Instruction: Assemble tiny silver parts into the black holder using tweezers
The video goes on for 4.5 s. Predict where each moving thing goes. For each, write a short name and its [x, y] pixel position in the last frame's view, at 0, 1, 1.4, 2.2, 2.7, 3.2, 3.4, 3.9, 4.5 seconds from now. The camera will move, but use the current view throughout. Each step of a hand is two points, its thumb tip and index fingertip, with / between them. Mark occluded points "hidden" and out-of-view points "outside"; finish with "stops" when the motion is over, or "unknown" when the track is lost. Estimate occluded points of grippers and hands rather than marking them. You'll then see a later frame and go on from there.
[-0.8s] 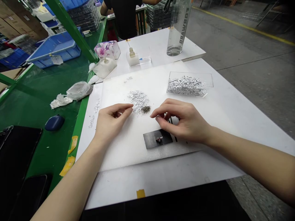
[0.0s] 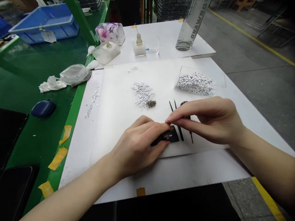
black rectangular holder: [165, 136] [162, 134] [161, 133] [163, 136] [159, 139] [158, 143] [159, 142] stops
black tweezers: [177, 122] [177, 122] [177, 122] [177, 122] [209, 82] [182, 106] [188, 110] [190, 116] [188, 114]
left hand: [167, 139]/[175, 132] [163, 133]/[166, 127] [160, 132]/[163, 127] [165, 140]/[174, 130] [166, 142]/[174, 138] [164, 147]/[167, 152] [164, 147]/[172, 146] stops
right hand: [175, 122]/[169, 125] [167, 128]/[164, 131] [167, 130]/[165, 130] [171, 114]/[168, 97] [177, 97]/[163, 96] [158, 113]/[153, 111] [160, 118]/[156, 116] stops

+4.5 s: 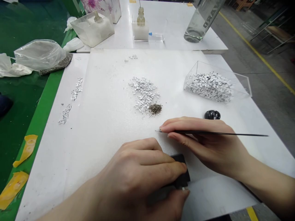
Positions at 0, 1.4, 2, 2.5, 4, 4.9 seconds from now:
black rectangular holder: [173, 173] [164, 158] stops
black tweezers: [212, 133] [267, 156] [267, 153] [267, 157] [260, 148] [261, 154]
left hand: [180, 185]/[192, 187] [174, 163]/[188, 165] [174, 164]/[187, 164] [174, 164]/[192, 165] [172, 164]/[192, 165] [175, 165]/[194, 167]
right hand: [168, 136]/[162, 132] [203, 178]/[193, 173] [204, 177]/[194, 173] [206, 179]/[195, 177] [205, 173]/[195, 171] [204, 178]/[193, 173]

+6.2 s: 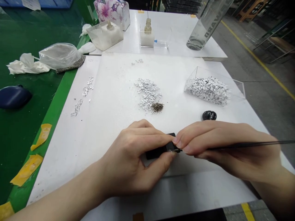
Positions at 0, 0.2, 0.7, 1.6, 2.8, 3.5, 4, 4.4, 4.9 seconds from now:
black tweezers: [237, 145] [238, 154] [246, 148] [199, 118] [252, 140] [248, 137] [244, 139] stops
left hand: [173, 153]/[184, 154] [172, 151]/[184, 154] [172, 152]/[191, 155] [173, 153]/[181, 150] [173, 152]/[189, 153] stops
right hand: [190, 157]/[183, 158] [191, 161]/[186, 165] [188, 159]/[182, 159] [168, 118]/[162, 113] [197, 160]/[188, 157] [197, 159]/[188, 155] stops

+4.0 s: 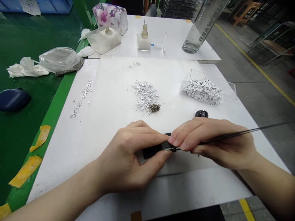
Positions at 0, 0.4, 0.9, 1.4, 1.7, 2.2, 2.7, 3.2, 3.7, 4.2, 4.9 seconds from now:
black tweezers: [230, 136] [229, 134] [229, 136] [229, 143] [238, 154] [205, 109] [196, 115] [211, 110] [239, 138] [234, 142] [231, 146]
left hand: [167, 150]/[181, 149] [167, 151]/[181, 150] [167, 151]/[183, 150] [168, 151]/[184, 152] [168, 151]/[185, 151] [166, 150]/[178, 142] [167, 151]/[177, 145] [168, 151]/[177, 145] [168, 150]/[180, 151] [167, 151]/[181, 152] [168, 151]/[184, 152]
right hand: [189, 157]/[181, 154] [190, 154]/[181, 152] [189, 155]/[180, 154] [190, 161]/[179, 161] [190, 162]/[179, 163] [173, 113]/[168, 111] [168, 115]/[162, 113] [175, 117]/[170, 116] [190, 159]/[179, 154] [189, 164]/[179, 154] [189, 163]/[178, 157]

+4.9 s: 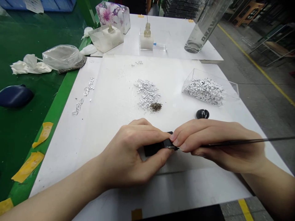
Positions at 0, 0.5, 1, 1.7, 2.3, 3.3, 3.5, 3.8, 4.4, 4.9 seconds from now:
black tweezers: [234, 143] [232, 134] [231, 135] [231, 134] [230, 144] [247, 122] [212, 112] [199, 116] stops
left hand: [170, 149]/[186, 150] [170, 149]/[185, 149] [170, 148]/[187, 150] [169, 148]/[183, 150] [170, 149]/[182, 151] [168, 149]/[179, 144] [167, 149]/[180, 141] [168, 149]/[180, 143] stops
right hand: [192, 160]/[180, 155] [192, 153]/[184, 152] [191, 154]/[182, 151] [191, 152]/[182, 151] [186, 154]/[180, 155] [189, 134]/[182, 133] [177, 113]/[173, 108] [169, 116]/[163, 112] [169, 117]/[162, 114] [170, 117]/[162, 114]

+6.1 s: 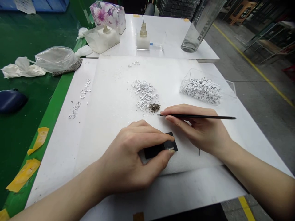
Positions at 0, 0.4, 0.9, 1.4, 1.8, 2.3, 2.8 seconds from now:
black tweezers: [197, 117] [235, 120] [242, 150] [240, 149] [239, 149] [242, 138] [267, 150]
left hand: [170, 151]/[177, 143] [171, 151]/[178, 144] [171, 150]/[185, 151] [171, 150]/[187, 150] [171, 150]/[189, 150] [171, 151]/[180, 154] [169, 150]/[180, 149]
right hand: [168, 118]/[162, 116] [186, 131]/[180, 128] [193, 162]/[184, 159] [194, 163]/[185, 159] [193, 161]/[185, 161] [191, 157]/[183, 157] [196, 157]/[188, 158]

